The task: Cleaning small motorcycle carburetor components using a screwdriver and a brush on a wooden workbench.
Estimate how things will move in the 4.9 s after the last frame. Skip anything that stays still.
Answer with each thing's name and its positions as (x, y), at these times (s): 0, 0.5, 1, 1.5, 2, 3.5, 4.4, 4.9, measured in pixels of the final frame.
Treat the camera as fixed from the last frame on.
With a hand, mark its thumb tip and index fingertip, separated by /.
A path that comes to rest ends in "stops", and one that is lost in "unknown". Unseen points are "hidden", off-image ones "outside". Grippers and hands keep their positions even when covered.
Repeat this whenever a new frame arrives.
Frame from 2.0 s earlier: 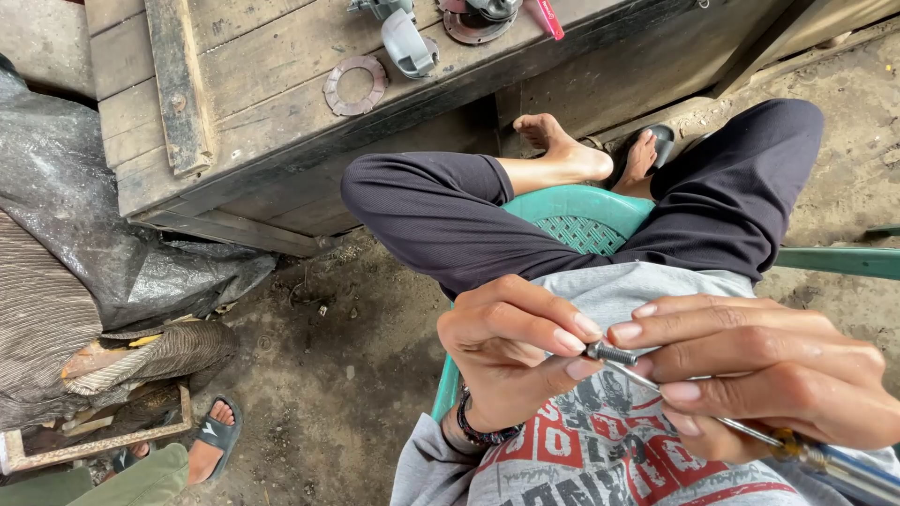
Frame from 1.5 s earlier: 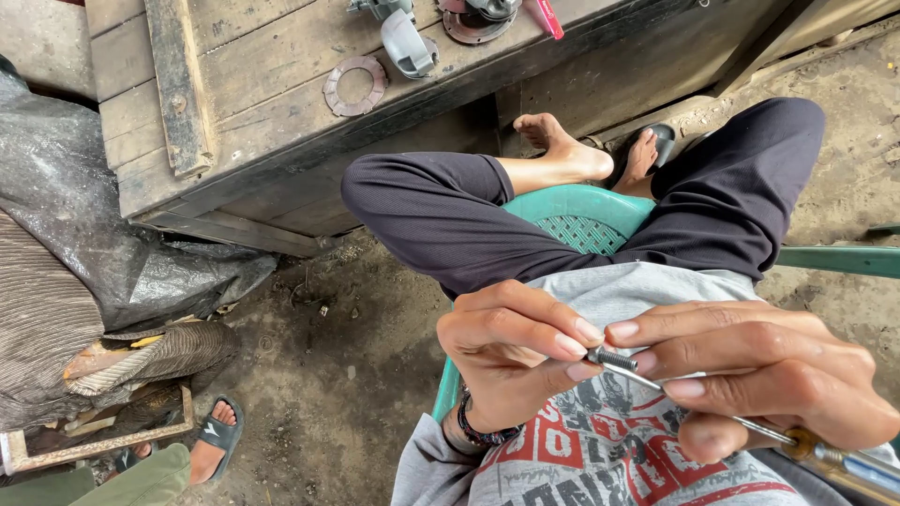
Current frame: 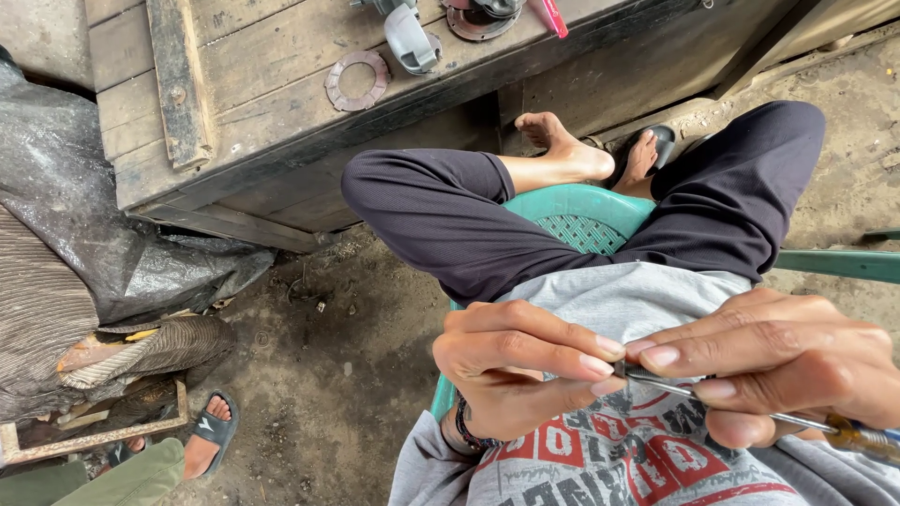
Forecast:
small metal cylinder (carburetor slide): (623, 368) (631, 369) (651, 370) (597, 365) (636, 365) (645, 412) (635, 396) (625, 377)
screwdriver with blue and amber handle: (802, 422) (824, 428) (795, 432) (783, 417) (823, 414) (837, 395) stops
left hand: (616, 384)/(592, 368) (595, 379)/(608, 388) (623, 383)/(629, 388) (591, 370)/(584, 358) (613, 354)/(632, 352) (636, 437)/(636, 398) (634, 417)/(625, 381) (622, 386)/(619, 363)
right hand: (708, 429)/(704, 386) (741, 431)/(726, 397) (741, 450)/(719, 386) (726, 430)/(705, 380) (807, 456)/(733, 392) (811, 442)/(748, 389) (774, 442)/(732, 393) (729, 394)/(724, 382)

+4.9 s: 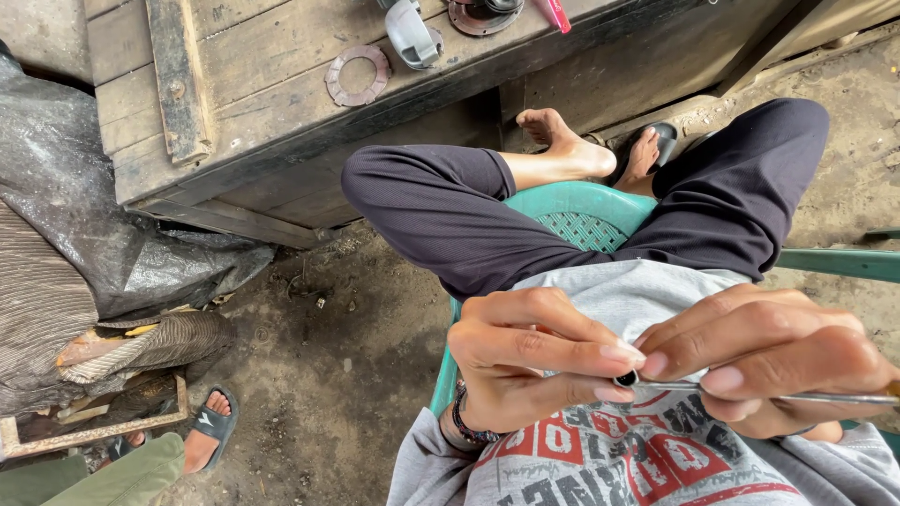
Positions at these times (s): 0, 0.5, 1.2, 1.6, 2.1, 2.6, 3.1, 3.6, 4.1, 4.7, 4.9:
small metal cylinder (carburetor slide): (626, 378) (635, 391) (639, 387) (649, 401) (654, 413) (678, 457) (660, 402) (655, 410) (653, 407) (655, 418) (657, 422)
screwdriver with blue and amber handle: (837, 398) (846, 407) (671, 403) (861, 393) (875, 432) (876, 431) (877, 430) (899, 414) outside outside outside
left hand: (622, 387)/(620, 364) (627, 405)/(625, 374) (613, 382)/(625, 369) (640, 421)/(631, 379) (652, 444)/(642, 388) (655, 460)/(672, 429) (640, 412)/(656, 375) (642, 421)/(655, 385) (633, 404)/(657, 381) (642, 430)/(657, 391) (642, 428)/(659, 395)
right hand: (730, 395)/(726, 384) (707, 383)/(675, 376) (713, 416)/(663, 373) (804, 434)/(706, 386) (764, 446)/(752, 419) (749, 458)/(738, 429) (753, 433)/(692, 391) (757, 419)/(754, 420) (732, 422)/(681, 390) (801, 437)/(743, 428) (813, 442)/(747, 418)

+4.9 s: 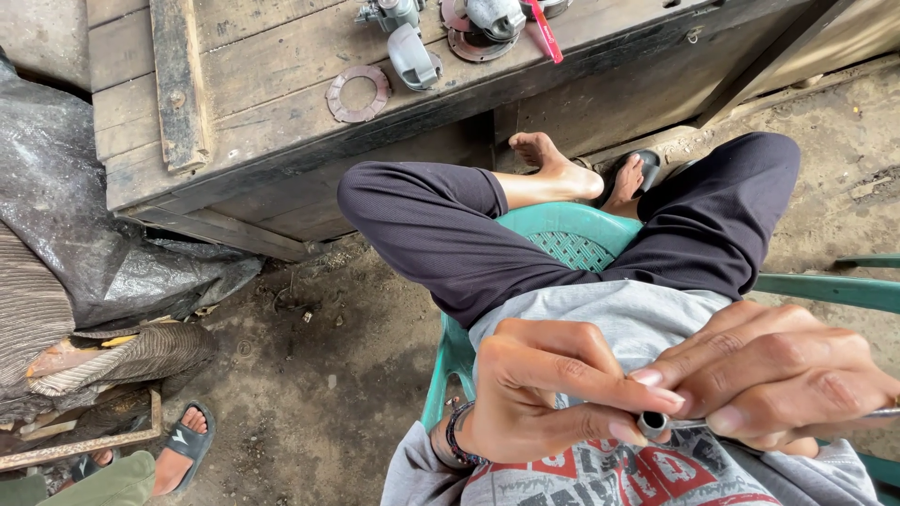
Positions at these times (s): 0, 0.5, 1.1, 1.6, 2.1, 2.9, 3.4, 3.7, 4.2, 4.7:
small metal cylinder (carburetor slide): (652, 423) (654, 420) (655, 421) (659, 428) (653, 429) (494, 344) (511, 283) (462, 263) (455, 304) (488, 318)
screwdriver with blue and amber handle: (875, 413) (872, 414) (873, 412) (879, 417) (882, 429) (855, 271) (499, 201) (509, 179) (444, 242) (490, 257)
left hand: (638, 430)/(654, 397) (633, 419)/(659, 398) (645, 436)/(652, 393) (653, 453)/(652, 404) (651, 462)/(644, 409) (508, 365)/(487, 311) (518, 295)/(518, 273) (473, 262)/(470, 248) (470, 306)/(452, 287) (502, 330)/(489, 297)
right hand: (794, 442)/(733, 422) (803, 448)/(723, 427) (803, 441)/(733, 418) (800, 442)/(736, 426) (755, 446)/(736, 439) outside/(880, 267) (539, 240)/(548, 219) (535, 206)/(574, 199) (539, 191)/(581, 229) (814, 150)/(763, 184)

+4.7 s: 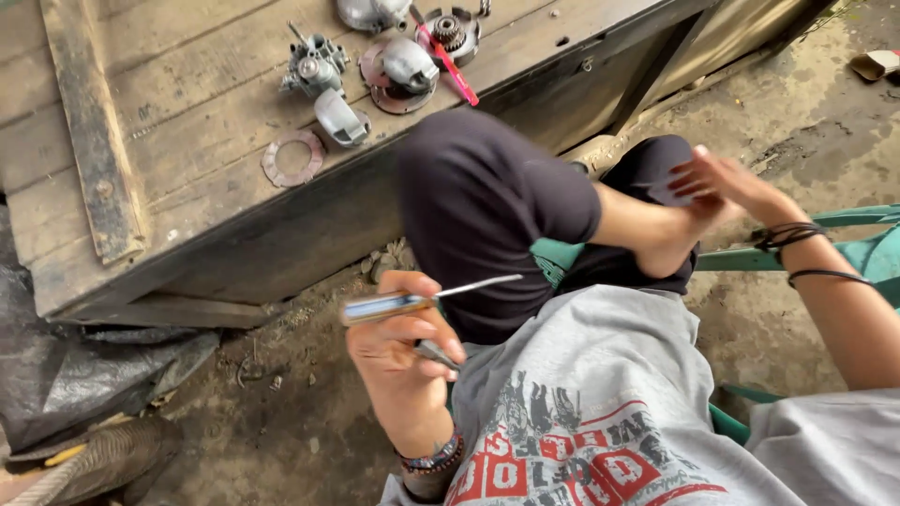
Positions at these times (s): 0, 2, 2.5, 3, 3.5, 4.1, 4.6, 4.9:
small metal cylinder (carburetor slide): (435, 353) (638, 334) (601, 339) (607, 350) (610, 366) (606, 371) (602, 379) (609, 400)
screwdriver with blue and amber handle: (426, 297) hidden (821, 419) (831, 399) (821, 391) (810, 398) (798, 397) (809, 398)
left hand: (448, 361)/(433, 333) (642, 353)/(653, 309) (607, 362)/(606, 316) (607, 366)/(610, 329) (619, 377)/(612, 348) (609, 385)/(603, 349) (609, 394)/(601, 358) (616, 414)/(611, 385)
right hand: (696, 146)/(668, 179) outside (738, 411)/(650, 364) (754, 400)/(660, 356) (736, 395)/(654, 358) (718, 411)/(644, 378) (715, 411)/(637, 377) (698, 375)/(642, 345)

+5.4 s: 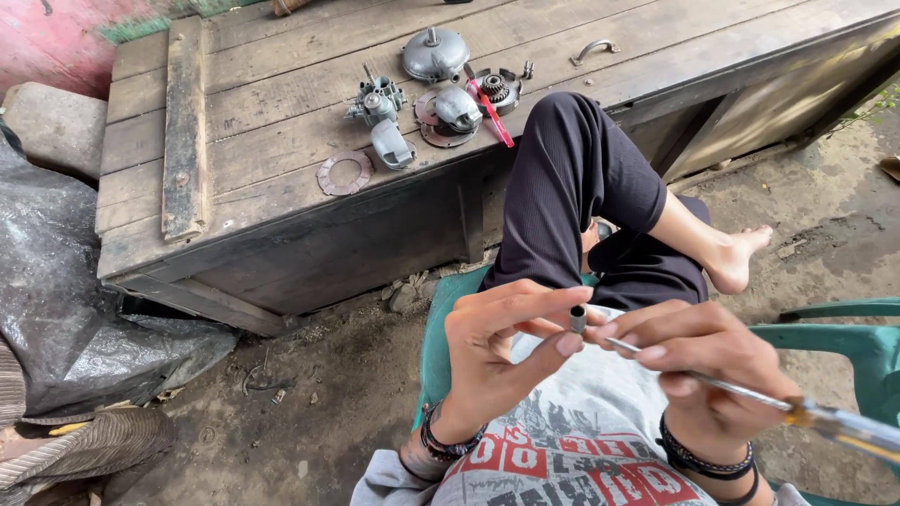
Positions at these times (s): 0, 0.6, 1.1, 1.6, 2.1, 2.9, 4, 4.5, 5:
small metal cylinder (carburetor slide): (577, 318) (589, 326) (598, 335) (596, 339) (592, 348) (589, 347) (523, 329) (393, 308) (423, 306)
screwdriver with blue and amber handle: (773, 403) (757, 377) (767, 375) (776, 390) (772, 385) (749, 407) (714, 338) (467, 197) (490, 175)
left hand: (581, 335)/(579, 293) (593, 345)/(582, 309) (601, 349)/(598, 317) (599, 355)/(588, 322) (598, 365)/(586, 339) (597, 369)/(581, 336) (539, 351)/(516, 305) (411, 318)/(389, 292) (438, 314)/(421, 287)
right hand: (683, 384)/(644, 357) (657, 362)/(627, 341) (668, 361)/(642, 350) (675, 370)/(643, 350) (680, 377)/(643, 362) (639, 372)/(628, 362) (624, 312)/(608, 315) (450, 187)/(445, 180) (468, 165)/(471, 166)

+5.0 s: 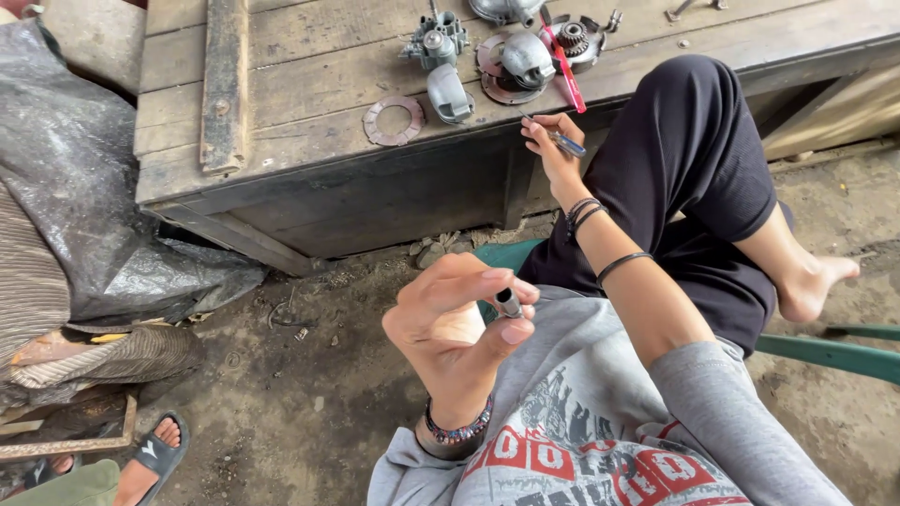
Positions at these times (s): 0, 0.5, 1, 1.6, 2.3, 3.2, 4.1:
small metal cylinder (carburetor slide): (506, 301) (531, 304) (566, 306) (658, 316) (703, 349) (711, 375) (694, 366)
screwdriver with blue and amber handle: (554, 136) (558, 131) (544, 133) (870, 383) (888, 425) (892, 437) (878, 425)
left hand: (524, 313)/(506, 278) (551, 318)/(531, 282) (582, 329)/(563, 277) (663, 338)/(663, 293) (697, 365)/(707, 327) (699, 388)/(718, 353) (691, 387)/(692, 345)
right hand: (531, 122)/(533, 123) (539, 112)/(544, 122) (529, 121)/(539, 130) (792, 337)/(776, 313) (807, 416)/(760, 376) (758, 404)/(760, 390) (752, 384)/(747, 384)

